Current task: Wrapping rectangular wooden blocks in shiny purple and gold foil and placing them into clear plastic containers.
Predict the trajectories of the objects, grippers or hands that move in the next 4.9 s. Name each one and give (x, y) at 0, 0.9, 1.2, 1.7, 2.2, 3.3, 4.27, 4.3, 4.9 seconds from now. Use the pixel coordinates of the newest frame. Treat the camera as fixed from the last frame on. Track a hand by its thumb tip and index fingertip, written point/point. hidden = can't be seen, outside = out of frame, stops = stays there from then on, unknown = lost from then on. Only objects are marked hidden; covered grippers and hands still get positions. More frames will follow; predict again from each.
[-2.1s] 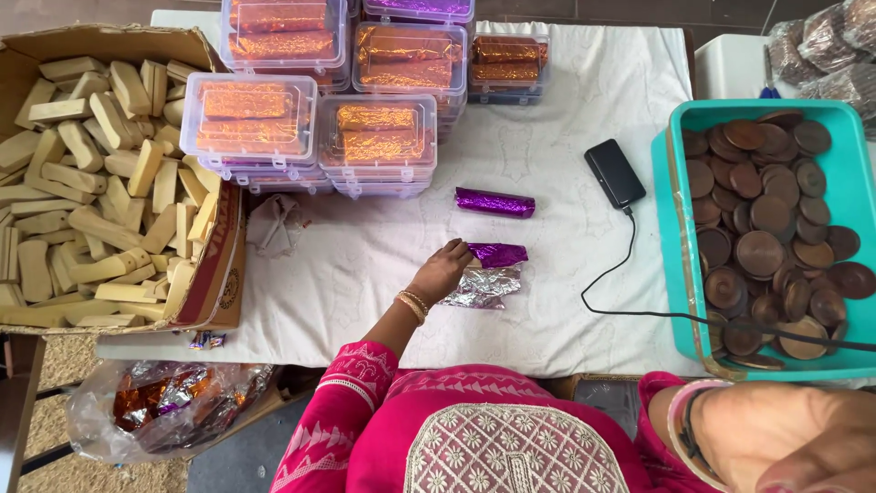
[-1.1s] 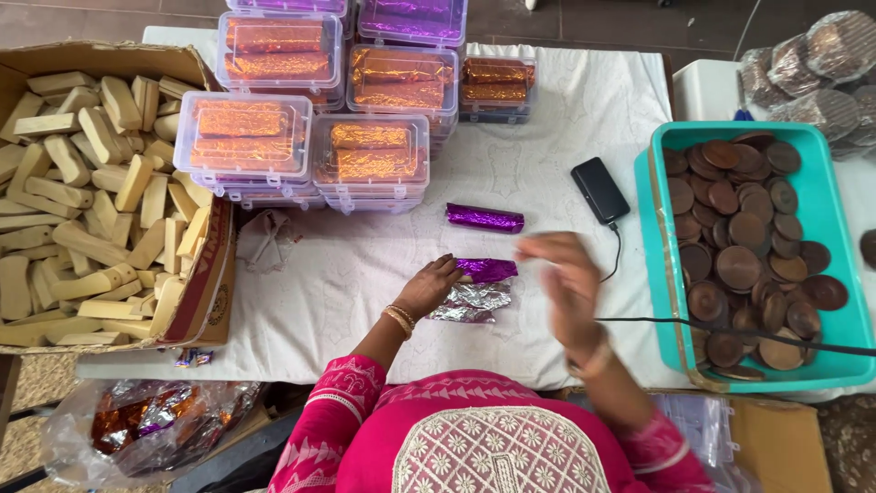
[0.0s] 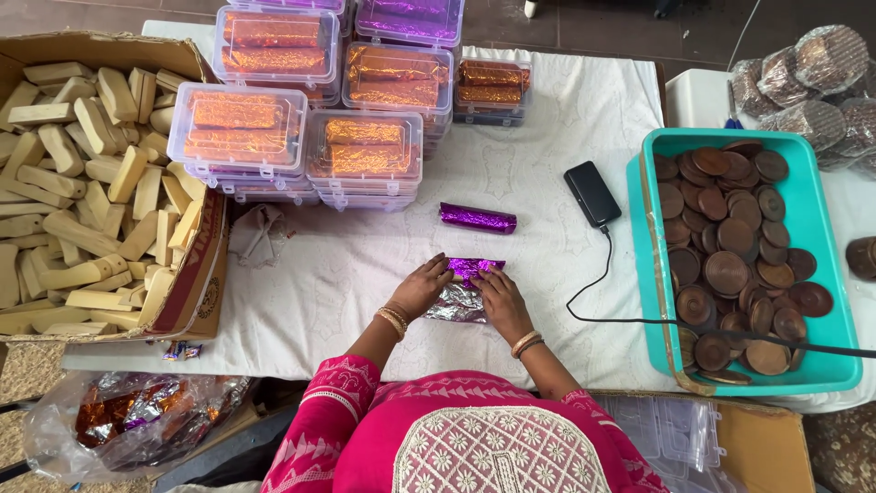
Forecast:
purple and silver foil wrapper: (465, 285) (473, 277) (472, 270) (468, 271) (476, 269) (468, 279) (471, 260) stops
pair of pale wooden blocks: hidden hidden hidden hidden hidden hidden (476, 278) (476, 277) (410, 252)
left hand: (441, 297)/(451, 271) (455, 291)/(455, 271) (457, 299)/(454, 274) (452, 269)/(450, 263) (454, 266)/(459, 256) (452, 279)/(452, 267) (456, 293)/(460, 262) (457, 292)/(461, 262) (407, 272)/(394, 248)
right hand: (482, 293)/(472, 277) (482, 301)/(485, 293) (487, 278)/(494, 272) (486, 266)/(493, 264) (503, 259)/(503, 251) (480, 278)/(485, 270) (488, 259)/(501, 249) (488, 261)/(501, 252) (467, 331)/(469, 298)

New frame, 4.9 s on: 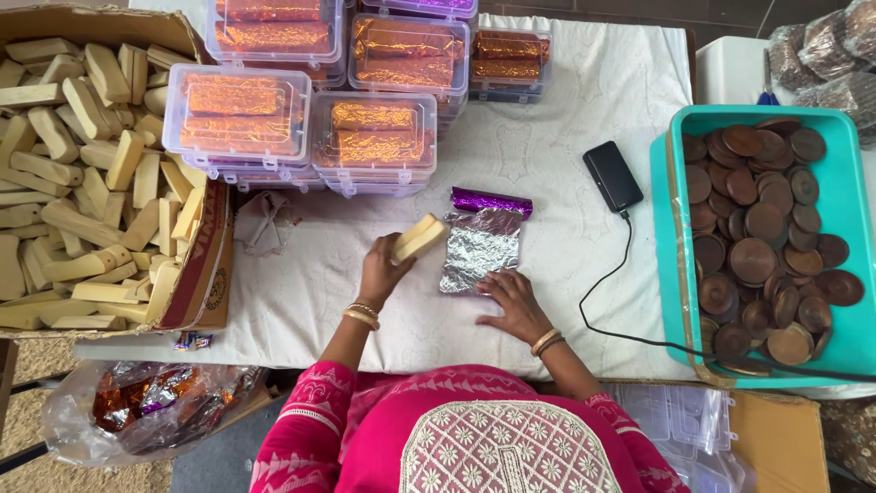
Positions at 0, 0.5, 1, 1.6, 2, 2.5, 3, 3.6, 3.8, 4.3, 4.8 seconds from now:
purple and silver foil wrapper: (482, 251) (466, 262) (470, 269) (471, 275) (475, 266) (475, 270) (473, 272) (468, 279) (467, 279) (466, 277) (476, 273)
pair of pale wooden blocks: (418, 238) (469, 243) (474, 250) (474, 254) hidden hidden hidden hidden hidden hidden hidden
left hand: (415, 259)/(402, 234) (458, 259)/(454, 231) (460, 262)/(465, 237) (463, 269)/(461, 231) (466, 268)/(469, 241) (463, 266)/(460, 257) (450, 273)/(464, 256) (456, 279)/(460, 260) (448, 283)/(456, 270) (447, 309)/(457, 298) (462, 278)/(463, 270)
right hand: (477, 319)/(480, 285) (472, 301)/(462, 291) (499, 252)/(499, 246) (493, 238)/(496, 227) (497, 261)/(490, 252) (487, 263)/(491, 247) (486, 266)/(482, 243) (484, 281)/(480, 262) stops

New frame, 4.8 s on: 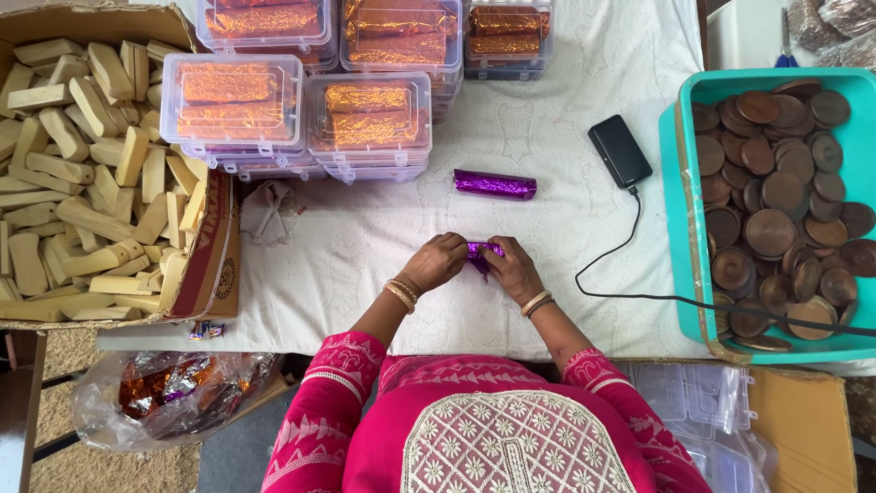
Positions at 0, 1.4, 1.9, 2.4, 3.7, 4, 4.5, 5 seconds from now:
purple and silver foil wrapper: (479, 255) (468, 251) (468, 250) (474, 252) (478, 240) (482, 217) (482, 208) (482, 208)
left hand: (464, 260)/(466, 253) (452, 248)/(447, 237) (454, 250)/(452, 241) (461, 258)/(462, 250) (462, 248)/(467, 238) (463, 226)/(471, 217) (433, 258)/(435, 236) (401, 311)/(402, 289)
right hand: (490, 266)/(480, 249) (480, 254)/(480, 240) (482, 252)/(479, 243) (484, 252)/(479, 244) (489, 257)/(487, 243) (494, 232)/(490, 219) (514, 311)/(512, 298) (629, 401)/(655, 407)

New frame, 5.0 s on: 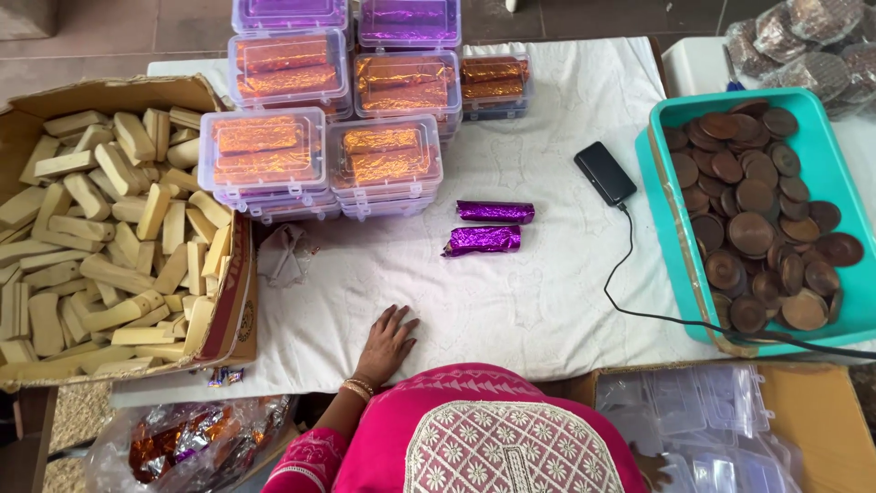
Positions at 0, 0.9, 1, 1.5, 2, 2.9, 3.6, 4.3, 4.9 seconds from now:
clear plastic hinged container: hidden hidden hidden hidden hidden hidden (658, 399) (543, 345) (508, 270)
left hand: (415, 341)/(415, 319) (410, 350)/(412, 326) (411, 351)/(413, 327) (414, 344)/(417, 322) (418, 344)/(421, 321) (417, 337)/(420, 314) (421, 333)/(423, 314) (415, 333)/(417, 324) (346, 297)/(341, 281)

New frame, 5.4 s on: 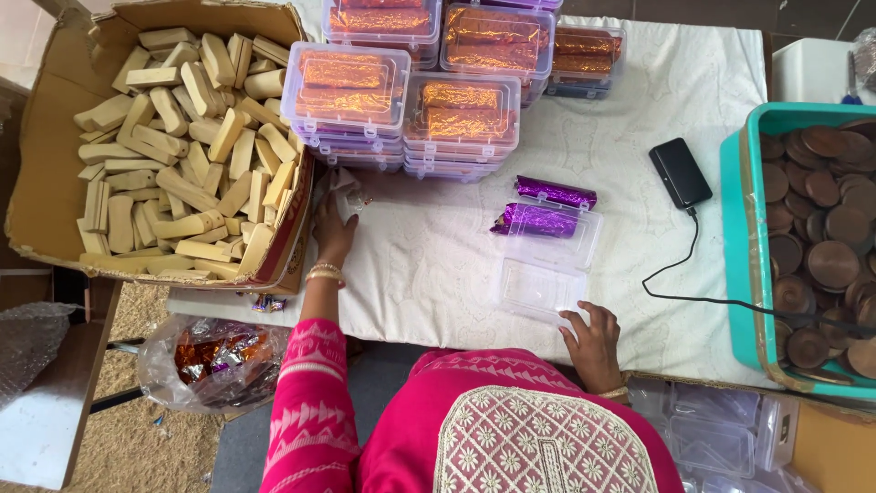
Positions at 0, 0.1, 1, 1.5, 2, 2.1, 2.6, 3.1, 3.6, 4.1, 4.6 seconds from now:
small white wiping cloth: (344, 192) (344, 198) (561, 292) (539, 294) (537, 241) (512, 243) (555, 275) (565, 296) (588, 310) (462, 267) (388, 208)
left hand: (359, 221)/(335, 193) (363, 225)/(337, 196) (501, 311)/(506, 288) (505, 317)/(506, 279) (504, 323)/(509, 283) (505, 322)/(510, 282) (507, 320)/(511, 281) (515, 315)/(514, 281) (517, 261)/(510, 250) (471, 263)/(482, 253) (482, 263)/(492, 214)
right hand: (560, 330)/(563, 313) (560, 328)/(562, 313) (515, 314)/(539, 283) (536, 322)/(536, 318) (534, 256)/(537, 229) (518, 265)/(513, 240) (556, 293)/(544, 281) (577, 305)/(564, 294) (601, 306)/(602, 291) (570, 294)/(576, 279) (575, 287)/(585, 271)

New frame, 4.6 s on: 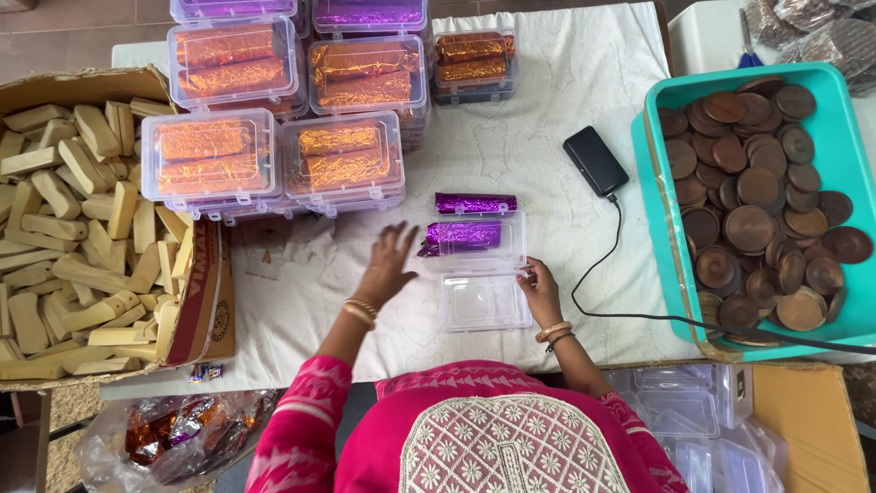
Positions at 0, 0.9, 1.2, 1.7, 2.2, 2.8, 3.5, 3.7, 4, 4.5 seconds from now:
purple and silver foil wrapper: (463, 237) (464, 232) (422, 241) (452, 268) (502, 274) (502, 269) (500, 266) stops
clear plastic hinged container: (485, 273) (511, 279) (499, 265) (499, 256) (496, 249) (488, 249) stops
left hand: (417, 275)/(414, 224) (443, 248)/(441, 223) (407, 258)/(401, 237) (430, 284)/(424, 258) (483, 282)/(488, 257) (480, 280)/(483, 256) (475, 281)/(477, 251) (474, 278)/(476, 254) (472, 279)/(471, 260) (467, 275)/(477, 255)
right hand: (517, 277)/(524, 258) (541, 289)/(547, 273) (534, 269)/(542, 255) (537, 266)/(552, 245) (509, 293)/(511, 259) (513, 285)/(513, 256) (512, 279)/(511, 252) (510, 279)/(510, 253) (510, 279)/(509, 253) (515, 271)/(506, 254)

